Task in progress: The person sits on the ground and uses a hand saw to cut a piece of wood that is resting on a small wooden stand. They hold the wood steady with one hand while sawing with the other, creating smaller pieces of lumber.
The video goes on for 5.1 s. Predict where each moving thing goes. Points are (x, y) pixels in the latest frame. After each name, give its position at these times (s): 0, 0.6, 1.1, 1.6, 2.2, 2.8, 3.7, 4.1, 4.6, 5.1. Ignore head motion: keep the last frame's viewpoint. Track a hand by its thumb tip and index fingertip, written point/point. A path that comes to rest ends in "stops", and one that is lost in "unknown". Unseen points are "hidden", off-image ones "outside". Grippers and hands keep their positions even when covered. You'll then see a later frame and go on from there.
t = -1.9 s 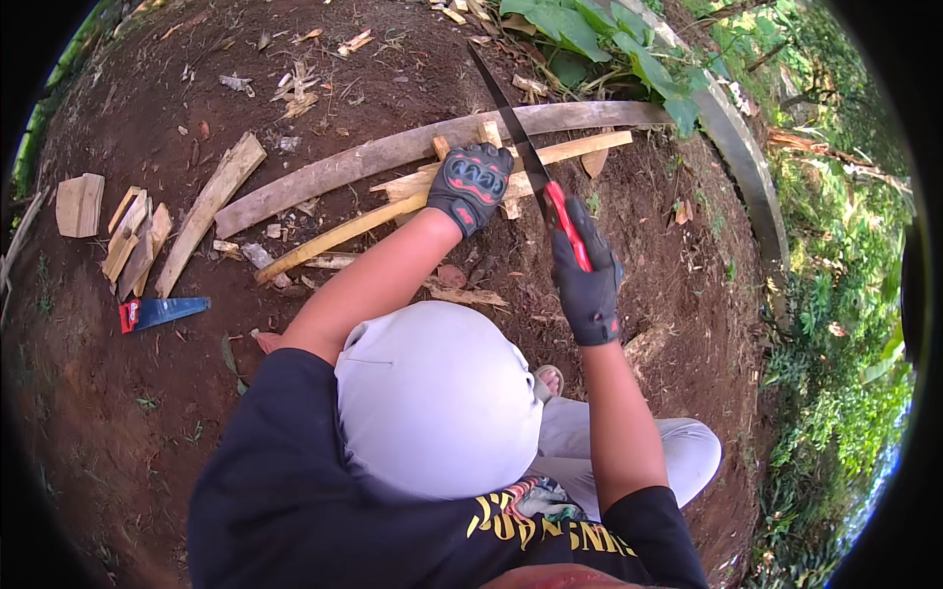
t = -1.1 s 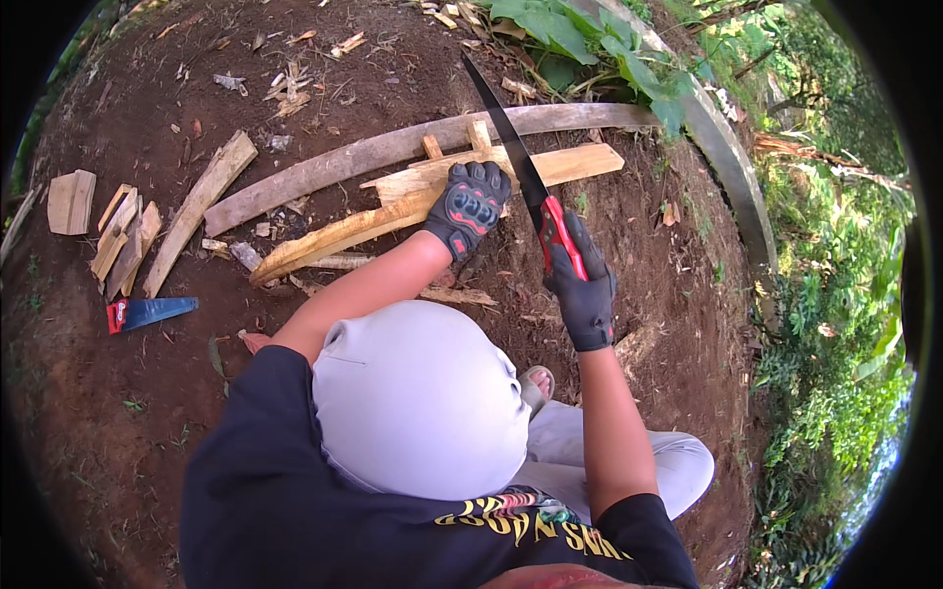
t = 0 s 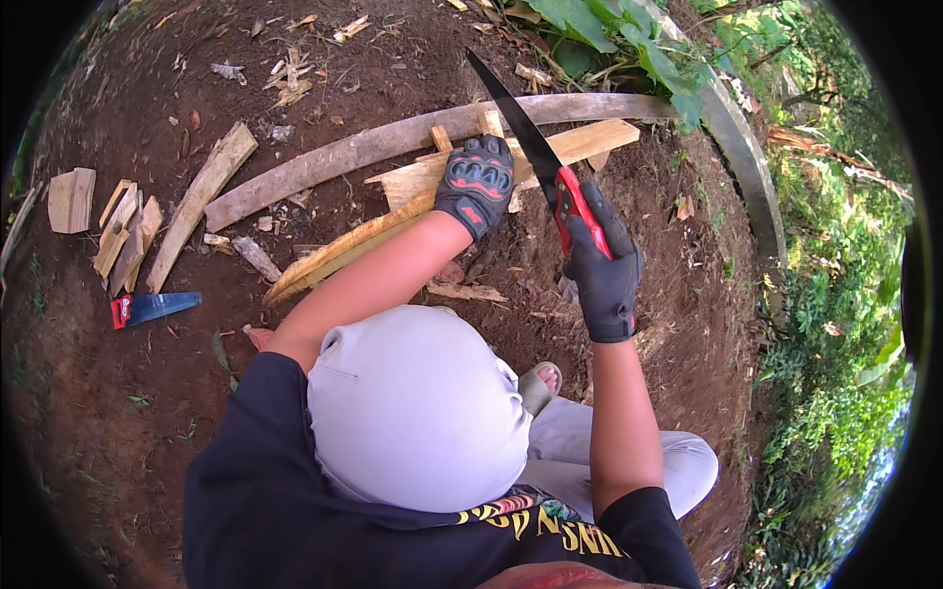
hand saw with red handle and black blade: (541, 158) (617, 231) (624, 279) (595, 257) (599, 273) (595, 278) (535, 139) (602, 279) (537, 149) (758, 313)
long pale yellow wooden plank: (449, 196) (446, 196) (450, 197) (450, 193) (448, 195) (448, 193) (449, 191) (450, 191) (447, 190) (450, 166)
right hand: (573, 223)/(587, 190) (672, 305)/(677, 264) (674, 366)/(684, 322) (634, 348)/(648, 312) (629, 363)/(643, 325) (621, 366)/(634, 331) (574, 205)/(583, 173) (635, 377)/(648, 338) (563, 211)/(576, 179) (756, 435)/(784, 400)

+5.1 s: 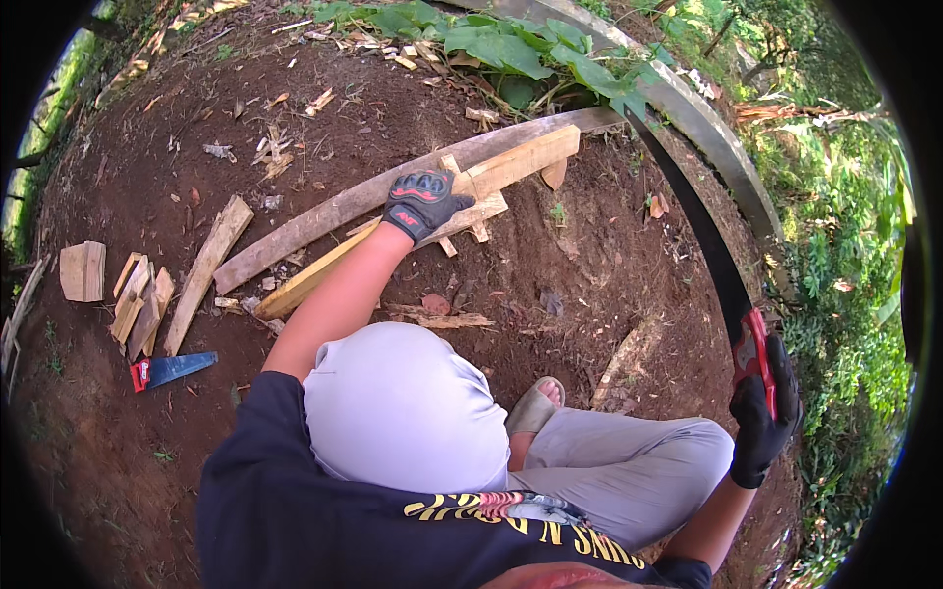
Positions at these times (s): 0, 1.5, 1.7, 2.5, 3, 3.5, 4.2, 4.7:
hand saw with red handle and black blade: (722, 265) (698, 309) (702, 313) (665, 304) (673, 295) (698, 332) (712, 317) (704, 321)
left hand: (468, 203)/(445, 183) (448, 174)/(433, 112) (468, 182)/(447, 127) (323, 377)/(301, 356) (346, 368)/(328, 347) (395, 376)/(384, 351) (540, 348)/(532, 328) (379, 383)/(375, 371)
right hand: (755, 383)/(776, 340) (720, 352)/(727, 320) (715, 351)/(725, 320) (683, 339)/(692, 305) (685, 322)/(695, 289) (707, 357)/(726, 322) (734, 344)/(746, 312) (721, 348)/(737, 304)

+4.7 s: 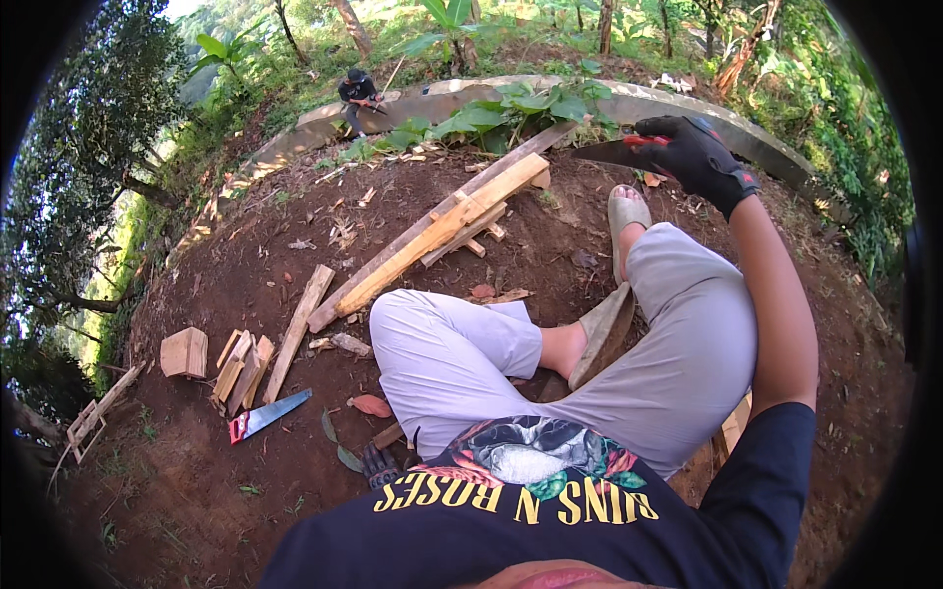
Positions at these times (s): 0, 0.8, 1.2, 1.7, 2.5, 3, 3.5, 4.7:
hand saw with red handle and black blade: (619, 152) (597, 153) (577, 167) (553, 203) (480, 180) (473, 191) (518, 230) (476, 193)
long pale yellow wooden plank: (442, 230) (443, 240) (451, 243) (454, 249) (448, 250) stops
left hand: (450, 377)/(450, 380) (480, 240)/(443, 208) (482, 239)/(459, 217) (489, 237)/(472, 212) (493, 233)/(472, 214) stops
right hand: (636, 151)/(643, 131) (641, 157)/(637, 142) (631, 174)/(629, 153) (589, 249)/(608, 227) (508, 213)/(516, 190) (505, 219)/(509, 198) (554, 270)/(558, 247) (507, 218)/(507, 205)

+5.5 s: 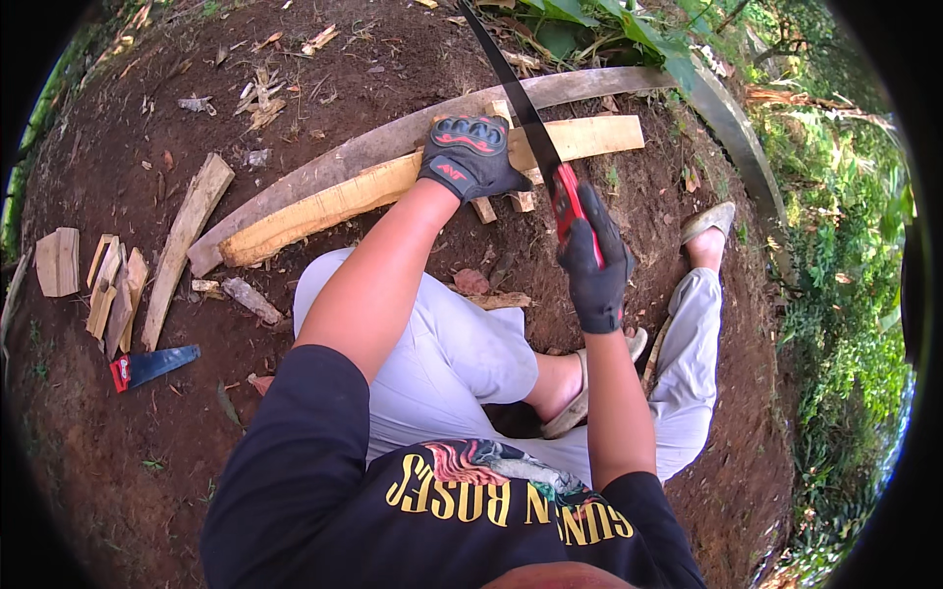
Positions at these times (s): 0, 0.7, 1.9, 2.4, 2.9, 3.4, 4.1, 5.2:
hand saw with red handle and black blade: (539, 140) (522, 101) (571, 229) (542, 138) (534, 121) (565, 219) (552, 181) (552, 177)
right hand: (581, 228)/(586, 197) (566, 177)/(568, 150) (603, 338)/(610, 308) (587, 239)/(593, 211) (573, 198)/(579, 169) (599, 330)/(606, 300) (589, 282)/(594, 253) (587, 281)/(593, 252)

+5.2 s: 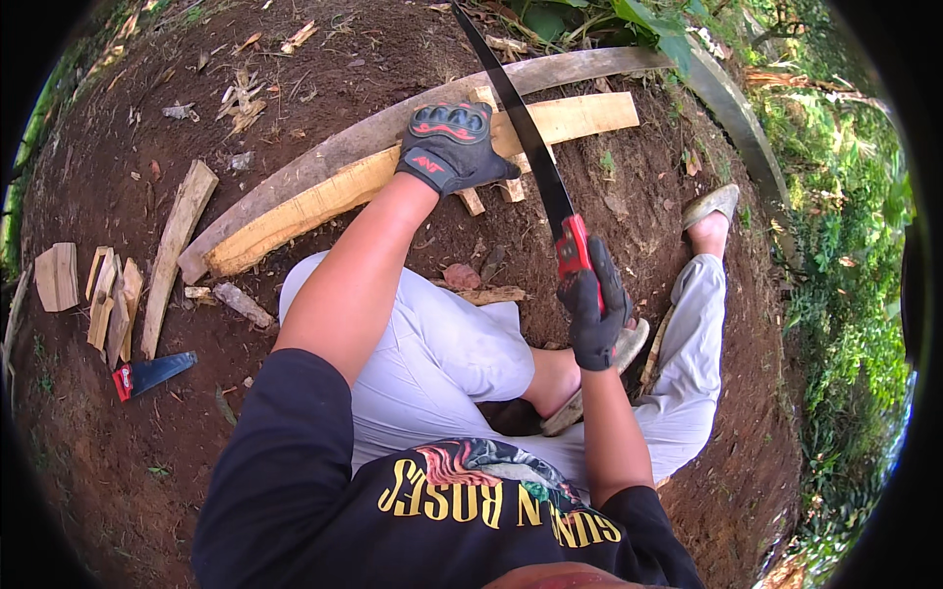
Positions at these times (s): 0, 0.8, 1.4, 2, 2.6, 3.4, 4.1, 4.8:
hand saw with red handle and black blade: (542, 165) (542, 171) (565, 236) (540, 180) (565, 234) (657, 375) (661, 370) (616, 292)
long pale yellow wooden plank: (413, 165) (409, 166) (415, 162) (423, 158) (421, 139) (475, 230) (473, 258) (471, 245)
small wooden stand with crosspieces: (476, 181) (476, 181) (476, 181) (476, 181) (476, 181) (533, 266) (523, 300) (523, 300)
left hand: (516, 173)/(476, 125) (515, 173)/(478, 130) (513, 172)/(476, 127) (511, 174)/(472, 130) (464, 184)/(449, 105) (497, 289)/(495, 204) (539, 300)/(509, 230) (539, 264)/(504, 221)
right hand: (582, 274)/(588, 243) (584, 280)/(592, 246) (597, 352)/(605, 322) (570, 275)/(575, 246) (572, 321)/(585, 285) (653, 425)/(663, 385) (651, 420)/(670, 386) (617, 337)/(629, 301)

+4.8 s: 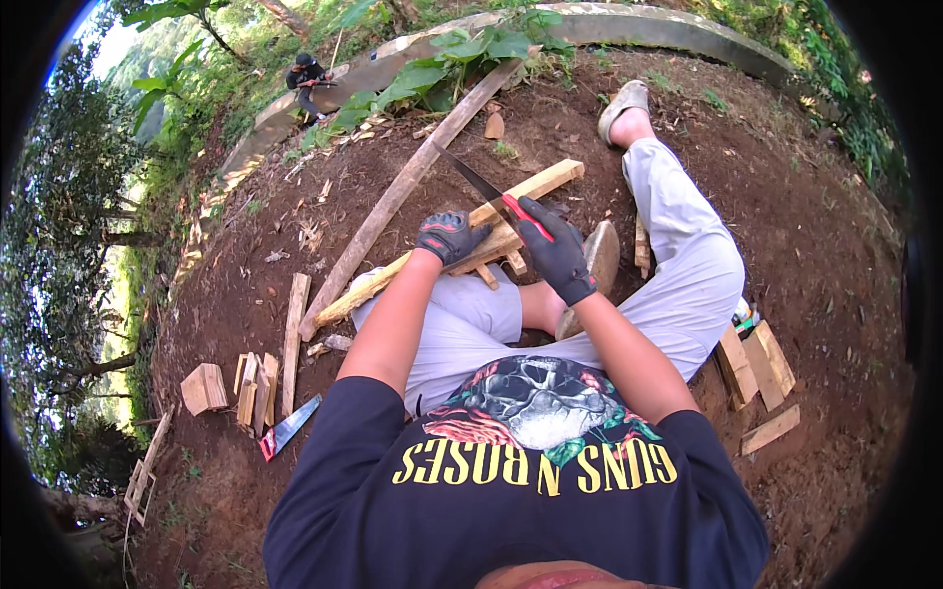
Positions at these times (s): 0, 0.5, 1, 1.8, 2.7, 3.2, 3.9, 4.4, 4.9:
hand saw with red handle and black blade: (498, 200) (534, 245) (499, 215) (515, 220) (496, 204) (551, 260) (566, 278) (497, 207) (544, 260)
left hand: (488, 229)/(462, 221) (489, 241)/(461, 226) (494, 245)/(470, 226) (485, 228)/(470, 222) (483, 225)/(479, 222) stops
right hand: (522, 225)/(524, 202) (570, 291)/(568, 259) (533, 251)/(533, 226) (551, 255)/(551, 232) (529, 222)/(524, 203) (601, 302)/(596, 278) (617, 328)/(613, 301) (529, 219)/(525, 200) (589, 298)/(586, 274)

